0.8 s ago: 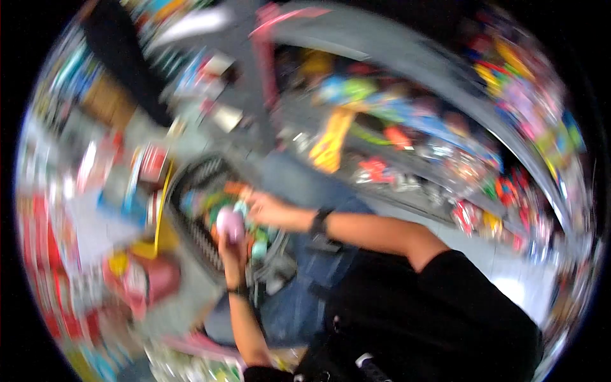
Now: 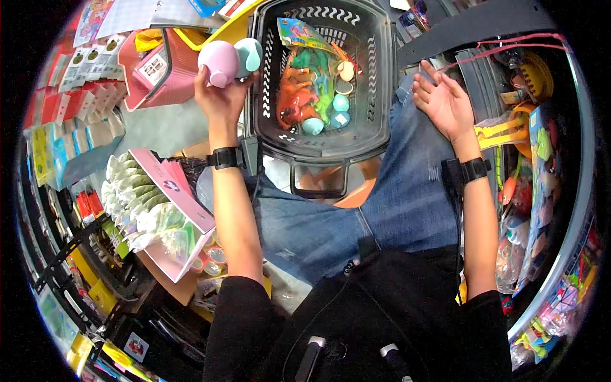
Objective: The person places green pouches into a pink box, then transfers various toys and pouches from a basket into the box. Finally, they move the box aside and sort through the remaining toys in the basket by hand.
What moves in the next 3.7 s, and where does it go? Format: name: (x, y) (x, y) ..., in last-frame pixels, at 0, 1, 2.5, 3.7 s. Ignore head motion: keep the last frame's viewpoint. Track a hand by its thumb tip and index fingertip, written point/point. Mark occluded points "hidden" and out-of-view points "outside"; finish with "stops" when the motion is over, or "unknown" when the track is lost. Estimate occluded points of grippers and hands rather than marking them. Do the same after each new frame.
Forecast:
bag of colorful toy dinosaurs: (305, 76) (305, 76) (321, 43) (307, 70)
left hand: (201, 67)/(220, 48) (336, 127)/(337, 112) (328, 107)/(281, 92) (172, 268)/(184, 258)
right hand: (445, 77)/(421, 63) (451, 67)/(425, 53) (427, 84)/(404, 64) (338, 69)/(335, 71)

